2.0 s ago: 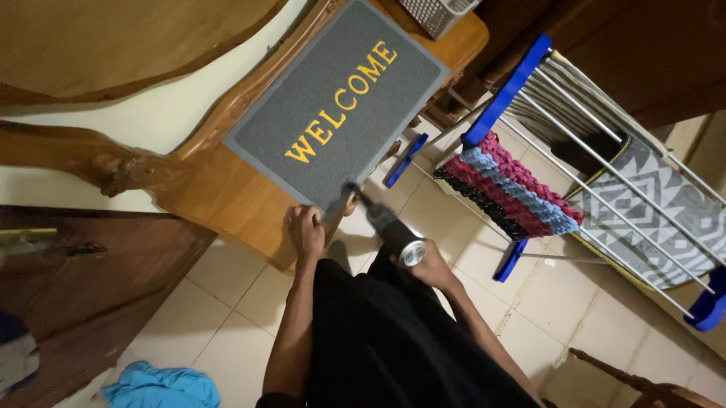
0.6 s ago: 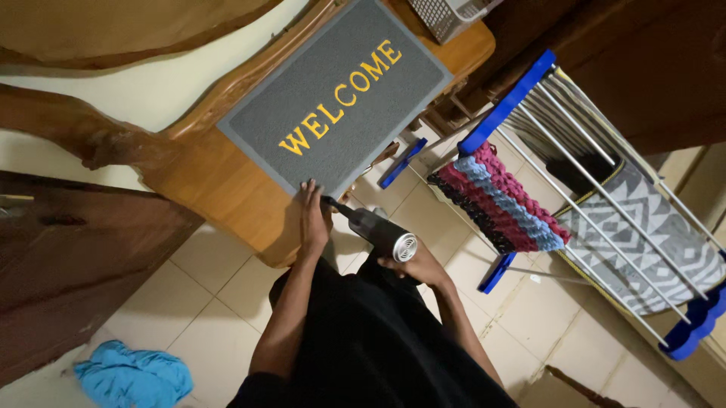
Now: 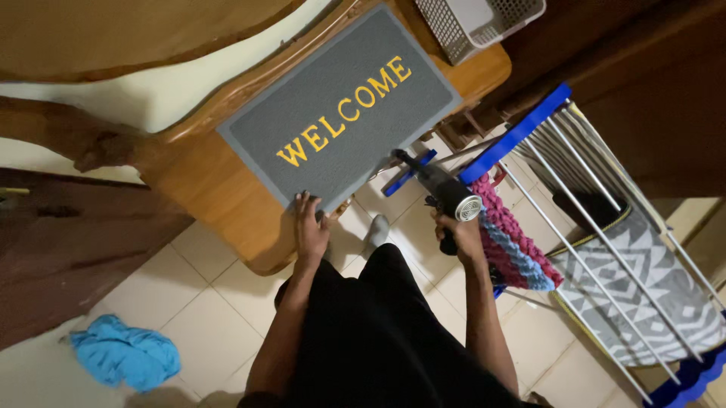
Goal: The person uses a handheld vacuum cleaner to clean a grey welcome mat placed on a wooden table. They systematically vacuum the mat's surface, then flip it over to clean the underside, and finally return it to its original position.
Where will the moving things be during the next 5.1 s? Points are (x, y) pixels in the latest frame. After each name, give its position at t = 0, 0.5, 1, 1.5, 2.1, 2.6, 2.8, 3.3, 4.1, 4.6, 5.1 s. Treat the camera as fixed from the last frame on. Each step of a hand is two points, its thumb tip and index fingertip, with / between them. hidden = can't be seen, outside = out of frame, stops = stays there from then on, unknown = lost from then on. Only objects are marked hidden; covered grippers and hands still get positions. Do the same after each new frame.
black handheld vacuum cleaner: (445, 189) (395, 211) (473, 162) (460, 153) (437, 181) (403, 203) (381, 209) (283, 219) (245, 215) (235, 215) (224, 213)
left hand: (326, 215)/(320, 199) (355, 198)/(347, 171) (356, 187)/(351, 168) (352, 187)/(350, 167) (356, 185)/(350, 166) (347, 174)/(336, 165) (326, 184)/(301, 180) (249, 215)/(257, 206) (240, 224)/(218, 214) (231, 225)/(199, 204) (279, 195)/(265, 171)
right hand: (431, 217)/(436, 217) (407, 238)/(408, 223) (468, 183)/(474, 176) (456, 184)/(457, 180) (439, 209)/(440, 207) (415, 234)/(416, 230) (389, 239)/(391, 238) (304, 247)/(290, 221) (260, 226)/(242, 214) (268, 211)/(269, 189) (290, 227)/(294, 191)

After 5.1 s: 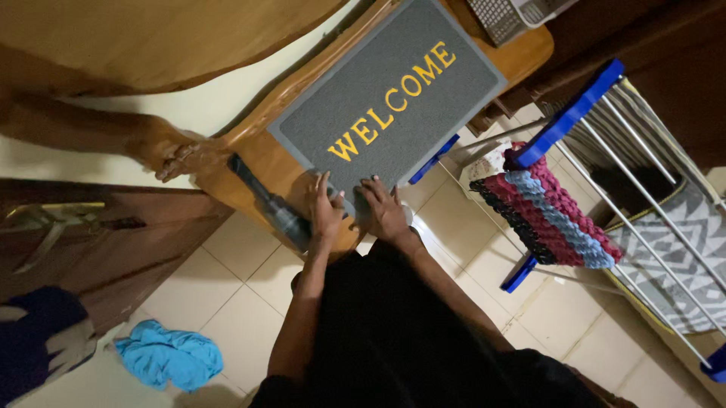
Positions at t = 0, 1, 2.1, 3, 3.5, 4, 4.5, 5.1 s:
grey welcome mat: (390, 104) (391, 97) (436, 120) (450, 79) (420, 78) (439, 56) (448, 34) (448, 34)
left hand: (341, 195)/(325, 172) (330, 180)/(304, 161) (362, 151)/(341, 130) (347, 106)/(335, 112) (331, 102)/(327, 95) (405, 141)/(376, 119) (399, 142)/(373, 113) (411, 122)/(384, 97)
right hand: (357, 226)/(358, 188) (382, 173)/(384, 171) (540, 154)/(539, 151) (586, 39)/(573, 46) (506, 45)/(517, 38) (452, 78)/(458, 41) (438, 79)/(447, 41) (432, 85)/(443, 49)

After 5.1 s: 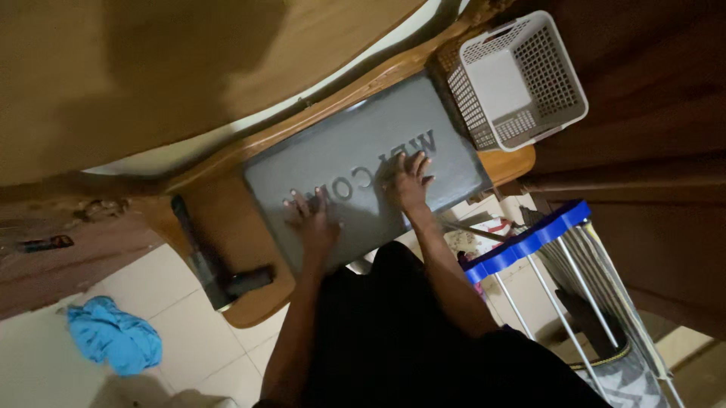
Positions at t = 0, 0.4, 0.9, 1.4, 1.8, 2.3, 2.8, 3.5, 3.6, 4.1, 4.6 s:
black handheld vacuum cleaner: (211, 278) (211, 278) (211, 278) (211, 278) (211, 278) (211, 278) (253, 248) (254, 239) (251, 245) (297, 244) (335, 253)
left hand: (343, 222)/(320, 191) (502, 294)/(478, 297) (494, 351)/(510, 323) (519, 372)/(543, 338) (560, 304)/(570, 261) (503, 342)/(531, 320) (245, 259)/(242, 252) (249, 249)/(243, 247) (243, 247)/(239, 242) (285, 237)/(300, 232) (341, 233)/(344, 217)
right hand: (382, 185)/(401, 154) (358, 163)/(357, 136) (369, 142)/(360, 131) (371, 123)/(366, 115) (360, 141)/(368, 135) (331, 178)/(329, 168) (294, 274)/(276, 252) (272, 262)/(259, 244) (270, 269)/(255, 244) (293, 287)/(297, 250) (330, 290)/(348, 261)

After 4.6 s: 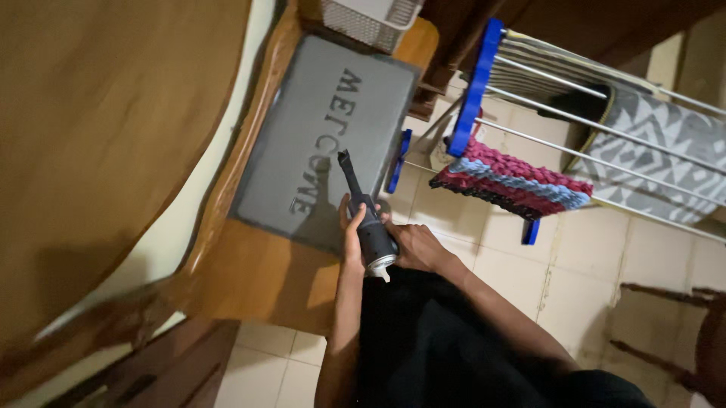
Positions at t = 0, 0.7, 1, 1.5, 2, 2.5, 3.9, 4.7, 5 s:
black handheld vacuum cleaner: (372, 233) (413, 115) (396, 102) (405, 90) (406, 82) (422, 73) outside (469, 27) (472, 7)
left hand: (362, 205)/(354, 194) (386, 141)/(406, 144) (366, 127)/(389, 130) (371, 121)/(392, 124) (370, 114)/(391, 116) (385, 112)/(399, 114) (368, 143)/(361, 126) (369, 136)/(360, 118) (370, 133)/(379, 94)
right hand: (393, 255)/(386, 223) (414, 188)/(412, 154) (457, 106)/(446, 76) (459, 88)/(455, 54) (425, 120)/(428, 87) (418, 157)/(413, 99) (426, 100)/(451, 54) (429, 120)/(441, 93) (432, 102)/(447, 82)

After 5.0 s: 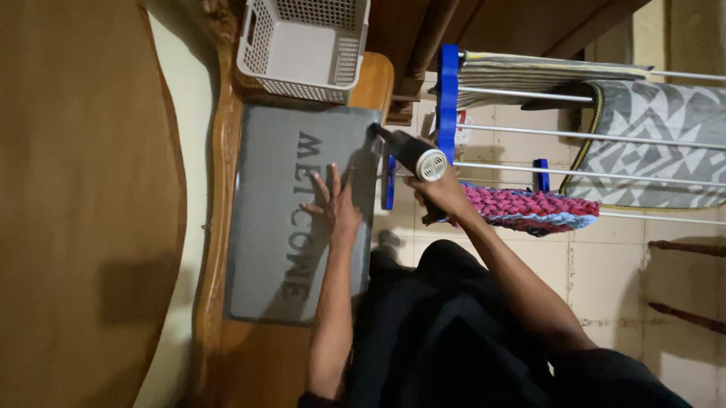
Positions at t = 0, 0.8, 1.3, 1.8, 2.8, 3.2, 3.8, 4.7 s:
right hand: (406, 182)/(417, 153) (409, 183)/(420, 142) (408, 181)/(417, 151) (410, 183)/(423, 143) (405, 183)/(418, 141) (408, 191)/(420, 149) (402, 177)/(418, 135) (402, 190)/(414, 146)

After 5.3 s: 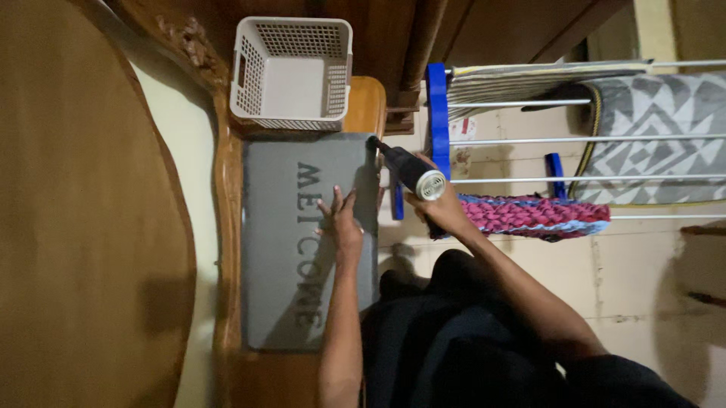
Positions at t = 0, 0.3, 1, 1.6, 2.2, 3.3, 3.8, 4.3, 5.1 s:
black handheld vacuum cleaner: (411, 171) (414, 186) (410, 167) (417, 179) (418, 197) (429, 190) (421, 197) (425, 205) (439, 172)
left hand: (355, 228)/(356, 193) (359, 228)/(355, 191) (353, 224)/(357, 192) (355, 220)/(358, 188) (355, 227)/(360, 192) (353, 223)/(361, 189) (353, 221)/(361, 190) (353, 218)/(360, 188) (372, 233)/(365, 216)
right hand: (406, 203)/(417, 158) (411, 217)/(420, 171) (403, 201)/(415, 158) (412, 210)/(420, 166) (420, 229)/(425, 183) (424, 218)/(426, 205) (417, 225)/(423, 202) (423, 232)/(427, 202) (443, 204)/(444, 204)

